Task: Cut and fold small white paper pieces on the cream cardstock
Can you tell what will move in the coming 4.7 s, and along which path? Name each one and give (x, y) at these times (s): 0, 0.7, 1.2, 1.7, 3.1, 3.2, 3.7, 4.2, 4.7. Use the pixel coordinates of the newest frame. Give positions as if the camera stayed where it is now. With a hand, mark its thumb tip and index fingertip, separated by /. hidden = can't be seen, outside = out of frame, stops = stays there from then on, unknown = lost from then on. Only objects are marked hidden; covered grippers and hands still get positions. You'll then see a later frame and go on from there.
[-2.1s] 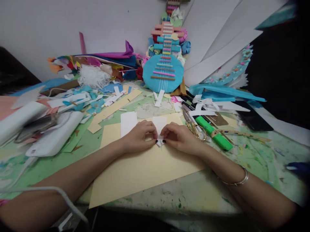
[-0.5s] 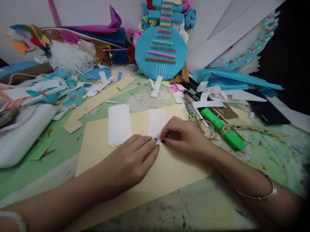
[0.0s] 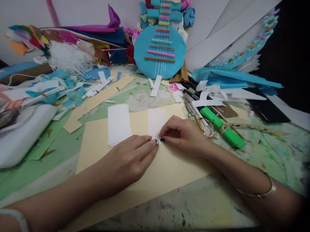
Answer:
right hand: (166, 136)/(162, 138) (166, 137)/(162, 139) (166, 137)/(162, 139) (166, 136)/(161, 134) (167, 135)/(167, 136) (170, 134)/(169, 135) (171, 134)/(170, 135) (167, 138)/(169, 132) (173, 135)/(171, 131)

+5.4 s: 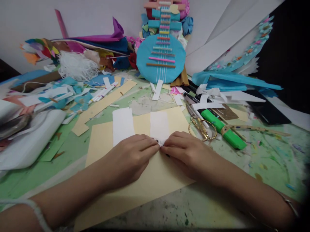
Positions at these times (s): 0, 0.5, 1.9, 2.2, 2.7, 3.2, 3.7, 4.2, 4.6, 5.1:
small white paper piece with folded corners: (159, 128) (160, 128) (159, 128) (161, 122) (164, 124) (157, 133) (158, 135) stops
left hand: (151, 154)/(162, 149) (153, 151)/(159, 149) (146, 139)/(146, 144) (143, 133)/(146, 134) (167, 229)/outside (152, 143)/(157, 144) (153, 148)/(157, 155) (154, 145)/(155, 149) (153, 145)/(152, 148) (154, 144)/(154, 146)
right hand: (169, 154)/(163, 156) (167, 156)/(166, 155) (156, 117)/(151, 109) (163, 109)/(158, 106) (181, 124)/(175, 121) (171, 145)/(161, 141) (172, 145)/(165, 150) (174, 145)/(162, 153) (172, 148)/(159, 155) (171, 153)/(162, 156)

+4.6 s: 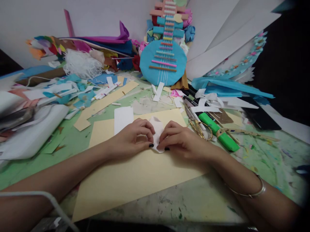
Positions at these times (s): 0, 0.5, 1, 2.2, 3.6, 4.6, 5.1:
left hand: (152, 143)/(151, 146) (152, 142)/(152, 144) (152, 143)/(152, 143) (151, 155)/(156, 155) (152, 157)/(156, 158) (151, 161)/(156, 161) (150, 163)/(154, 161)
right hand: (170, 147)/(157, 152) (169, 151)/(160, 154) (168, 151)/(158, 156) (168, 147)/(161, 151) (169, 147)/(161, 153) (164, 144)/(157, 138) (164, 144)/(157, 138)

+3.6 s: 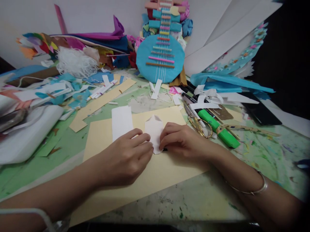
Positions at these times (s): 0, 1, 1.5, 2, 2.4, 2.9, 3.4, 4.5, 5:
right hand: (168, 146)/(160, 153) (163, 143)/(156, 137) (163, 143)/(156, 137) (163, 143)/(155, 137) (163, 143)/(156, 137) (163, 143)/(156, 137) (164, 141)/(163, 138) (168, 140)/(166, 139) (168, 141)/(166, 139)

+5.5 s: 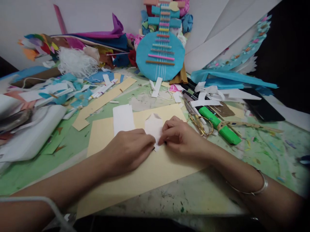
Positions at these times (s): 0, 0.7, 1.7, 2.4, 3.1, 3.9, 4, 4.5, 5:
small white paper piece with folded corners: (155, 130) (154, 130) (152, 129) (150, 132) (161, 123) (155, 116) (156, 118) (160, 123) (159, 120)
right hand: (171, 141)/(159, 147) (157, 149)/(158, 145) (160, 145)/(157, 147) (165, 140)/(158, 138) (176, 120)/(175, 119) (175, 118)/(175, 109) (171, 126)/(174, 113) (178, 122)/(169, 118) (177, 121)/(172, 122)

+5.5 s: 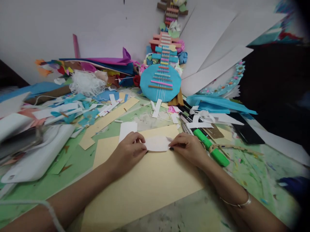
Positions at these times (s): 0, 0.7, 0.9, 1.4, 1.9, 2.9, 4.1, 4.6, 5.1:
left hand: (145, 148)/(147, 152) (144, 145)/(145, 148) (145, 145)/(145, 148) (144, 146)/(145, 149) (144, 147)/(144, 148) (144, 148)/(154, 148) (147, 159)/(164, 148) (146, 157)/(160, 149) (149, 156)/(153, 155)
right hand: (173, 146)/(169, 148) (173, 144)/(169, 145) (172, 144)/(169, 145) (173, 145)/(172, 147) (174, 146)/(173, 148) (176, 146)/(169, 146) (174, 150)/(171, 152) (173, 153)/(170, 154) (174, 152)/(173, 157)

